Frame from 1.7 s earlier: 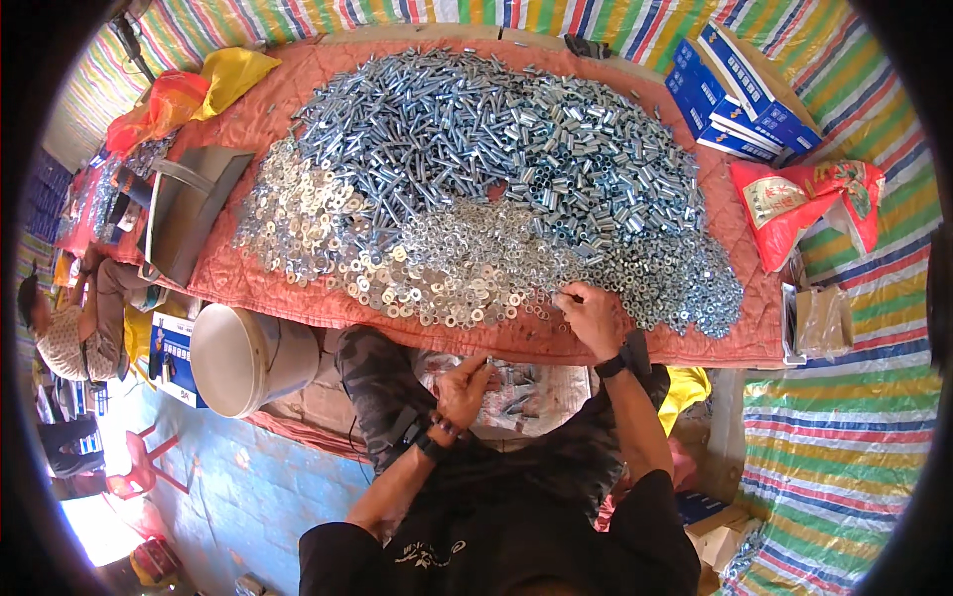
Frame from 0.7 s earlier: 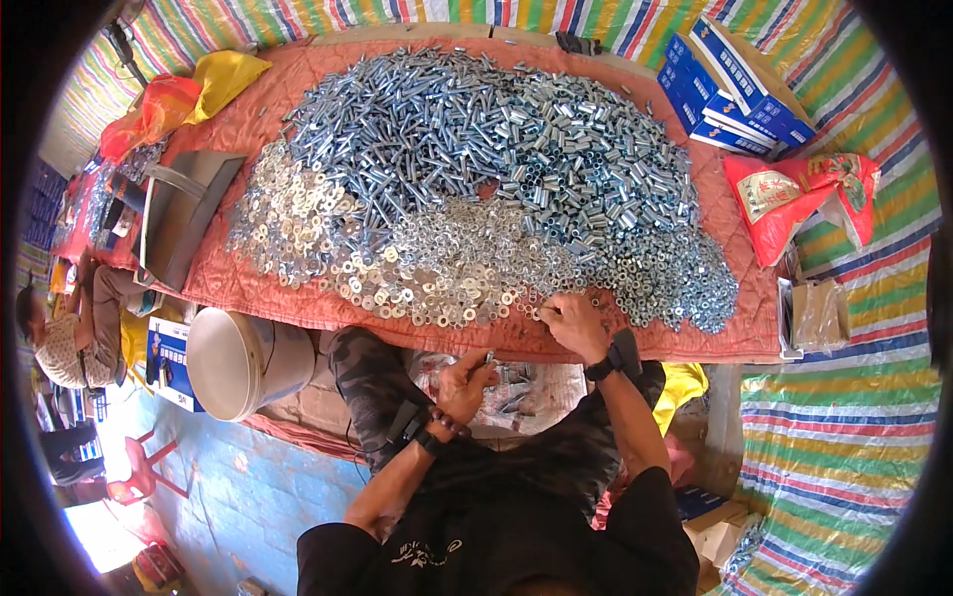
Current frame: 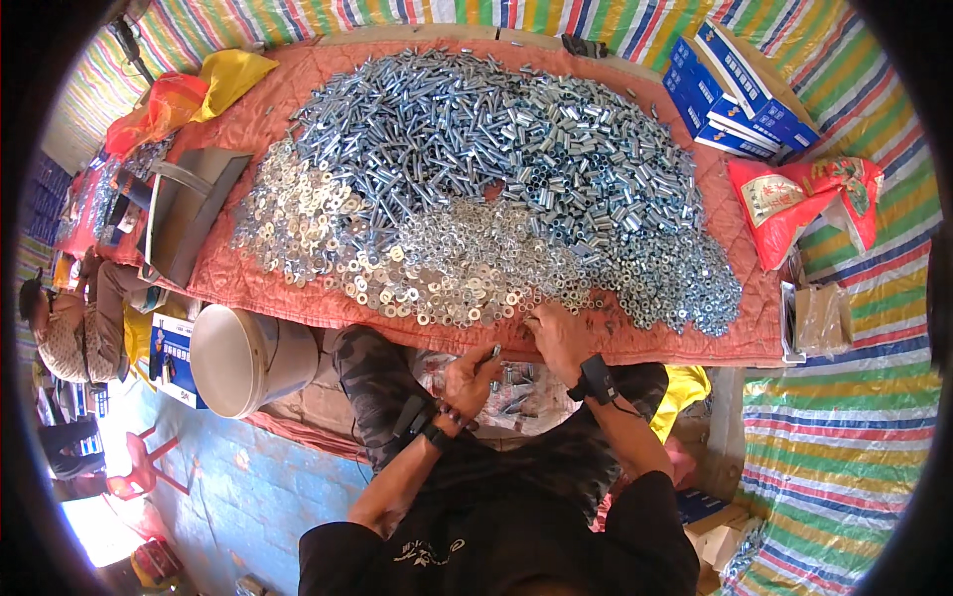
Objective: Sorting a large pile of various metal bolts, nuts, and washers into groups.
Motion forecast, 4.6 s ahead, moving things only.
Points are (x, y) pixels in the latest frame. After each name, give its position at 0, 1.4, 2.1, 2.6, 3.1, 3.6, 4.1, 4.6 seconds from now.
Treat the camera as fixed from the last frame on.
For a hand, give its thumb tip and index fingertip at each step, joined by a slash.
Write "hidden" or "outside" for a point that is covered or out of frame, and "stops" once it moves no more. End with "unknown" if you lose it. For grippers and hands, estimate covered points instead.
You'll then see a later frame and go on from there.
steel expansion bolt: (494, 352) (518, 352) (522, 356) (553, 376) (546, 398) (537, 387) (524, 378) hidden
left hand: (497, 360)/(496, 346) (517, 361)/(519, 349) (520, 363)/(526, 357) (548, 391)/(553, 384) (538, 408)/(539, 402) (530, 399)/(536, 390) (521, 385)/(526, 380) (471, 342)/(471, 332)
right hand: (530, 322)/(539, 317) (618, 309)/(626, 307) (537, 352)/(537, 347) (555, 383)/(565, 374) (586, 405)/(570, 385) (593, 389)/(575, 369) (567, 393)/(556, 358) (561, 355)/(557, 346)

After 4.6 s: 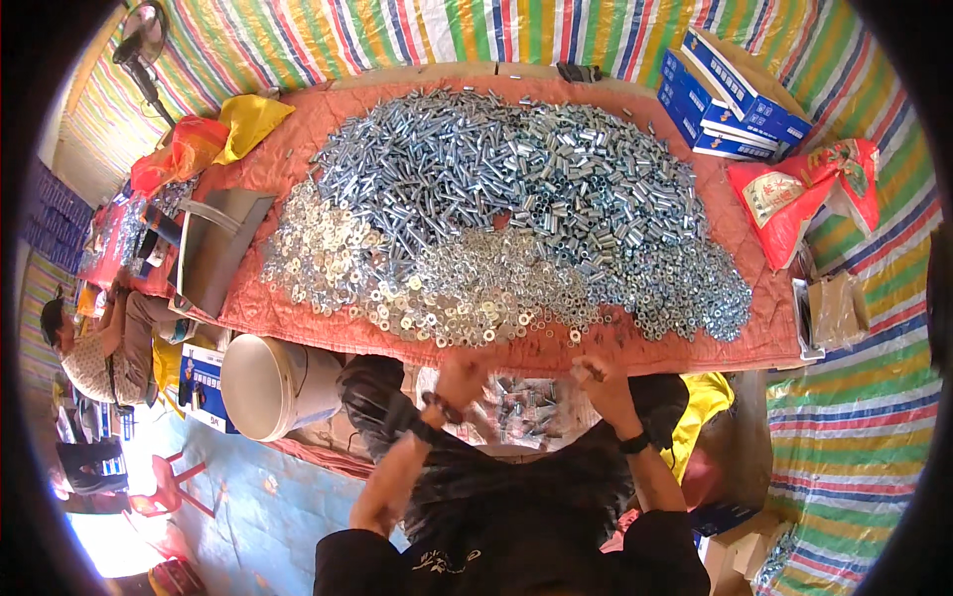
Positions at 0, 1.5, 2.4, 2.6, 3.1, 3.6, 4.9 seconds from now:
steel expansion bolt: hidden hidden hidden hidden hidden (484, 363) (510, 350)
metal sleeve: hidden hidden hidden hidden hidden (508, 380) (538, 365)
left hand: (487, 364)/(487, 354) (470, 224)/(465, 225) (510, 313)/(505, 283) (504, 306)/(494, 289) (506, 306)/(497, 296) (455, 348)/(462, 337) (482, 343)/(487, 330)
right hand: (573, 370)/(570, 363) (570, 298)/(568, 282) (534, 339)/(517, 312) (542, 334)/(523, 310) (526, 368)/(525, 334) (510, 393)/(510, 354) (543, 378)/(540, 351)

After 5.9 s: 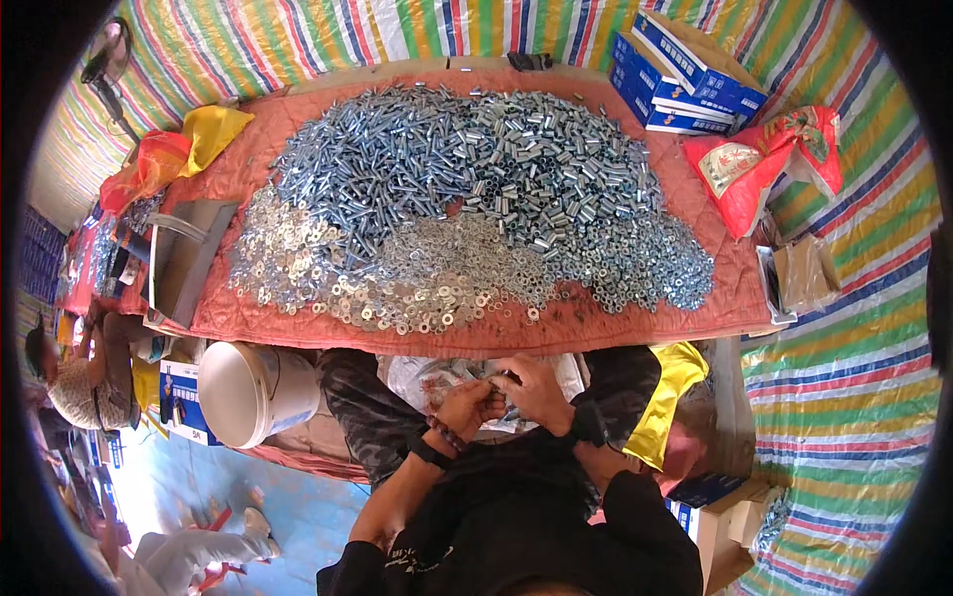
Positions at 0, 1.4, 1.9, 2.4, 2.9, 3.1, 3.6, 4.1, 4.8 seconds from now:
steel expansion bolt: (493, 381) (486, 369) (478, 363) (480, 352) (486, 347) (492, 349) (504, 358) (506, 358) (528, 351)
small metal washer: hidden hidden hidden hidden (520, 329) (500, 341) hidden hidden hidden
left hand: (484, 379)/(495, 385) (479, 371)/(488, 383) (467, 364)/(479, 374) (475, 357)/(480, 361) (482, 352)/(488, 351) (489, 353)/(496, 352) (499, 365)/(507, 365) (498, 366)/(505, 372) (521, 357)/(529, 365)
right hand: (498, 383)/(499, 369) (538, 316)/(543, 312) (545, 313)/(547, 313) (534, 322)/(538, 318) (522, 327)/(525, 328) (505, 336)/(505, 339) (517, 348)/(515, 348) (606, 309)/(611, 303) (566, 326)/(565, 327)

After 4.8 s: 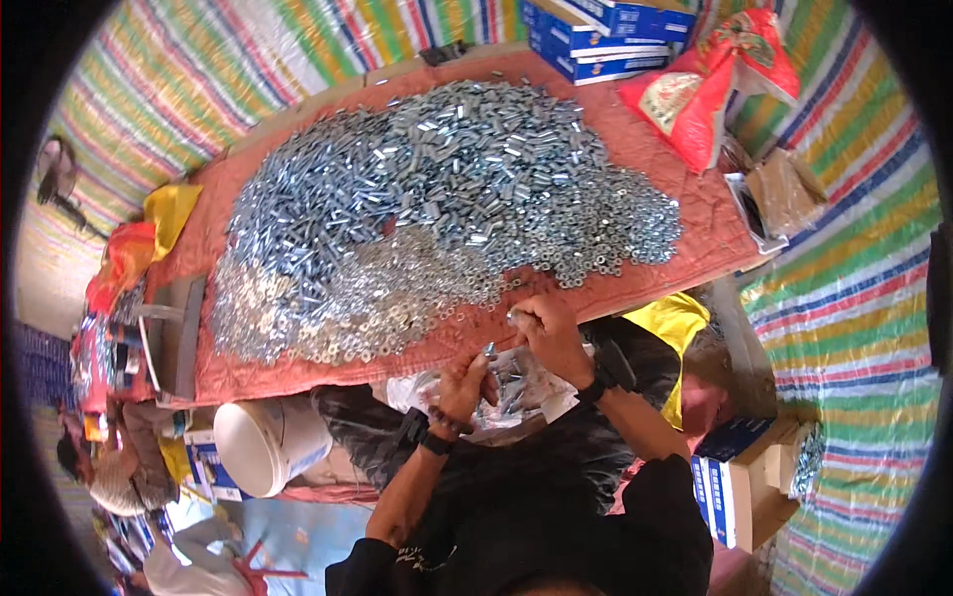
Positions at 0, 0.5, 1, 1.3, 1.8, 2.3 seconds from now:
steel expansion bolt: (488, 350) (481, 365) (471, 364) (464, 362) (443, 386) hidden
steel hex nut: (512, 316) (483, 359) hidden hidden hidden hidden
left hand: (482, 358)/(494, 364) (477, 368)/(488, 379) (466, 371)/(475, 369) (457, 369)/(466, 365) (455, 389)/(451, 380) (442, 392)/(439, 396)
right hand: (516, 317)/(517, 318) (491, 362)/(486, 350) (488, 355)/(489, 351) (500, 363)/(484, 337) (625, 294)/(630, 285) (737, 249)/(740, 254)

